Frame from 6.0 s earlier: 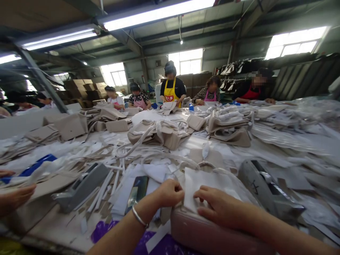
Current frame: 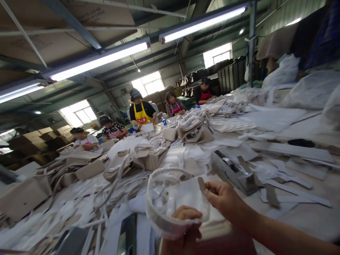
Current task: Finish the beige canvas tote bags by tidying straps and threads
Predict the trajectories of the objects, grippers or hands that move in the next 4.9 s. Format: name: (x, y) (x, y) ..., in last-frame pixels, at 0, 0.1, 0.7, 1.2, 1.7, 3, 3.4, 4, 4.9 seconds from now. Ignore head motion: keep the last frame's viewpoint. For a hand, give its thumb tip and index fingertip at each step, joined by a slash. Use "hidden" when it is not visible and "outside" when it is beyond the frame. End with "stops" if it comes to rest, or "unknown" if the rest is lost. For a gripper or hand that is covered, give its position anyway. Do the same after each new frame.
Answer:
wrapped beige shoulder strap: (170, 212) (169, 203) (183, 187) (179, 186) (175, 189) (190, 188) (189, 187) (188, 180) (187, 175)
left hand: (198, 217)/(203, 220) (193, 206)/(197, 213) (203, 220)/(202, 216) (198, 210)/(202, 213) (191, 215)/(195, 223) (199, 221)/(202, 220) (193, 200)/(194, 208) (190, 184)/(190, 194) (190, 174)/(187, 183)
right hand: (200, 191)/(204, 200) (200, 198)/(204, 208) (205, 212)/(198, 211) (199, 211)/(201, 211) (198, 217)/(200, 228) (195, 207)/(202, 213) (194, 210)/(197, 215) (192, 193)/(197, 200) unknown

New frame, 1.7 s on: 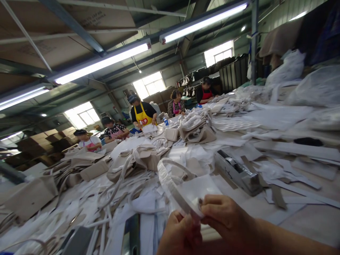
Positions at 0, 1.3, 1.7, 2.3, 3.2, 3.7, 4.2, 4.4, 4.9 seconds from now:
wrapped beige shoulder strap: (178, 190) (193, 189) (191, 187) (190, 181) (190, 175) (190, 174) (191, 174) (194, 176) (195, 178)
left hand: (194, 217)/(199, 224) (202, 222)/(205, 222) (196, 201)/(197, 209) (193, 184)/(193, 195) (193, 175)/(190, 183) (198, 181)/(199, 185) (193, 170)/(190, 178) (199, 176)/(196, 184) (195, 177)/(203, 188)
right hand: (202, 218)/(203, 229) (198, 208)/(205, 214) (198, 211)/(200, 216) (195, 194)/(200, 201) unknown

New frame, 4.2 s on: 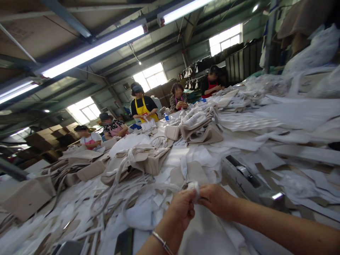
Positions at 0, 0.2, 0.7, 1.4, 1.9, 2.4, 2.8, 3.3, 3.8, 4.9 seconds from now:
beige tote bag: (205, 230) (205, 230) (205, 230) (205, 230) (202, 233) (180, 230) (175, 233) (172, 239) (173, 241) (171, 234)
white foam sheet: (202, 227) (202, 227) (202, 227) (202, 227) (212, 250) (192, 233) (191, 231) (187, 232) (187, 232) (189, 224)
wrapped beige shoulder strap: (193, 191) (197, 193) (199, 195) (208, 208) (220, 224) (222, 243) (224, 240) (226, 242) (223, 242) (224, 235)
narrow white foam strip: hidden hidden hidden hidden hidden outside outside hidden hidden (250, 230)
left hand: (196, 187)/(192, 195) (204, 196)/(200, 204) (199, 194)/(208, 210) (208, 201)/(208, 216) (213, 208)/(210, 220) (223, 244)/outside outside outside outside (223, 254)/outside
right hand: (200, 204)/(205, 206) (197, 188)/(206, 198) (198, 199)/(208, 202) (223, 232)/(229, 231) outside outside (226, 252)/outside outside (217, 247)/outside (268, 245)/(261, 248)

